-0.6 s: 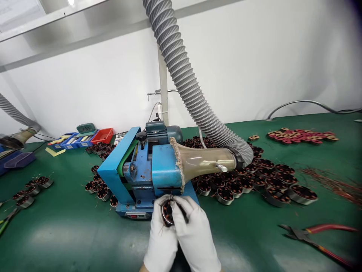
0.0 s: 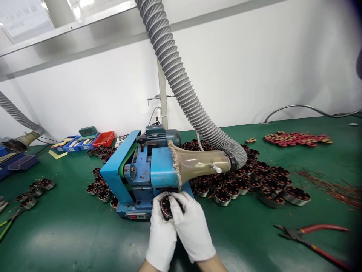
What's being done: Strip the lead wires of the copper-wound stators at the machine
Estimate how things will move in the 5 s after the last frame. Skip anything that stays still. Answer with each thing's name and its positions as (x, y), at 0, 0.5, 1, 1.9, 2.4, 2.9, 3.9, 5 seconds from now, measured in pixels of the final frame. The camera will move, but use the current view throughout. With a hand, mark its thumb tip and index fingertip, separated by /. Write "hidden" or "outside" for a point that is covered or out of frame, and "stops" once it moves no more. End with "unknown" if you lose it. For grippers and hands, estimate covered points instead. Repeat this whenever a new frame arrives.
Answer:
copper-wound stator: (168, 207) (167, 253) (171, 242) (172, 211) (162, 236) (174, 262) (168, 206) (73, 248)
left hand: (175, 212)/(168, 200) (174, 261)/(163, 226) (178, 247)/(166, 219) (171, 214)/(168, 204) (181, 255)/(165, 217) (191, 271)/(173, 231) (176, 207)/(167, 194) (76, 245)/(64, 239)
right hand: (173, 202)/(167, 203) (176, 220)/(177, 228) (180, 210)/(180, 206) (165, 211)/(165, 203) (186, 247)/(178, 223) (199, 227)/(193, 218) (168, 197)/(165, 195) unknown

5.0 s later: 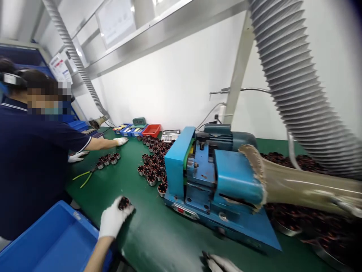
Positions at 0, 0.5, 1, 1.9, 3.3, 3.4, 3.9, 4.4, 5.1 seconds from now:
copper-wound stator: (124, 205) (102, 165) stops
copper-wound stator: (152, 179) (147, 181) (180, 249) outside (233, 216) (233, 216) (233, 262) (239, 254) (238, 215)
left hand: (130, 204)/(122, 196) (152, 187)/(151, 181) (168, 249)/(164, 225) outside/(235, 244) (237, 225)/(232, 201) (239, 228)/(233, 204) outside/(234, 236) (249, 264)/(234, 226) (244, 224)/(234, 202)

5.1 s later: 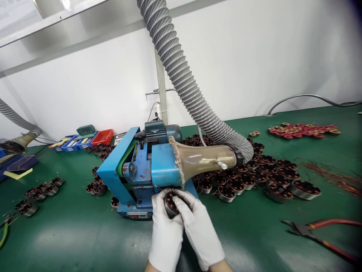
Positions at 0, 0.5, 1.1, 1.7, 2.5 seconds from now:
copper-wound stator: (172, 204) (170, 208) (172, 204) (170, 240) (178, 260)
left hand: (177, 209)/(170, 192) (176, 216)/(168, 197) (178, 207)/(170, 191) (186, 253)/(168, 218) (189, 261)/(177, 233)
right hand: (174, 196)/(168, 192) (173, 204)/(167, 197) (174, 196)/(167, 191) (201, 226)/(184, 214) (195, 202)/(195, 198)

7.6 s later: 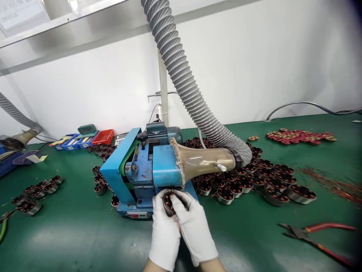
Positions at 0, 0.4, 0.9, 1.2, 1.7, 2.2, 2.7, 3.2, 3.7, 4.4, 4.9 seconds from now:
copper-wound stator: (170, 203) (170, 202) (167, 243) (173, 261) (177, 268) (167, 223) (169, 209) (170, 206) (168, 253) (169, 227) (170, 207)
left hand: (175, 208)/(169, 192) (176, 210)/(170, 193) (179, 239)/(174, 225) (177, 244)/(174, 232) outside/(180, 242) (176, 226)/(166, 204) (180, 211)/(169, 195) (181, 211)/(171, 196) (180, 257)/(168, 229) (181, 230)/(169, 207) (177, 208)/(170, 194)
right hand: (172, 194)/(167, 192) (173, 197)/(167, 194) (188, 234)/(180, 222) (185, 239)/(187, 244) (188, 216)/(185, 211) (169, 213)/(166, 205) (173, 198)/(166, 196) (174, 199)/(166, 197) (193, 209)/(196, 230) (170, 212)/(168, 205) (171, 195)/(166, 193)

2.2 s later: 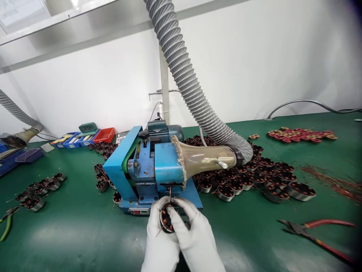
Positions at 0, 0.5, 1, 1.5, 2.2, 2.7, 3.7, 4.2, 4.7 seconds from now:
copper-wound stator: (169, 218) (171, 205) (171, 202) (170, 247) (171, 222) (172, 203) (107, 239) hidden hidden
left hand: (177, 221)/(168, 200) (181, 207)/(170, 191) (183, 207)/(172, 193) (181, 251)/(169, 224) (182, 225)/(171, 203) (178, 205)/(172, 190) (115, 238)/(117, 228) (94, 214)/(83, 201) (117, 266)/(123, 242)
right hand: (171, 209)/(167, 201) (174, 195)/(167, 192) (175, 195)/(168, 193) (195, 204)/(198, 225) (172, 208)/(170, 201) (173, 191)/(168, 189) (155, 246)/(153, 243) unknown

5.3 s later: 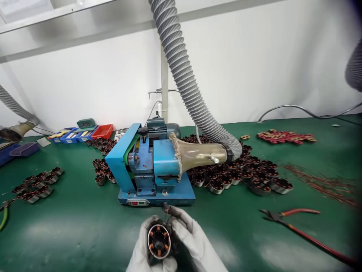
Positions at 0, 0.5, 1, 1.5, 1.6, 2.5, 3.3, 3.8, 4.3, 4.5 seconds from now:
copper-wound stator: (159, 241) (168, 235) (168, 194) (169, 195) (169, 216) (172, 221) (171, 196) (164, 215) (173, 230) (178, 232)
left hand: (158, 241)/(155, 220) (174, 237)/(168, 212) (175, 196)/(167, 184) (175, 201)/(168, 187) (172, 215)/(165, 197) (181, 224)/(171, 202) (178, 201)/(168, 187) (178, 222)/(164, 200) (187, 238)/(168, 208) (191, 236)/(173, 210)
right hand: (166, 224)/(162, 214) (183, 209)/(183, 205) (171, 186)/(166, 183) (175, 190)/(168, 188) (174, 205)/(169, 201) (183, 188)/(181, 186) (172, 188)/(167, 186) (179, 220)/(175, 208) (195, 202)/(188, 196) (178, 200)/(177, 201)

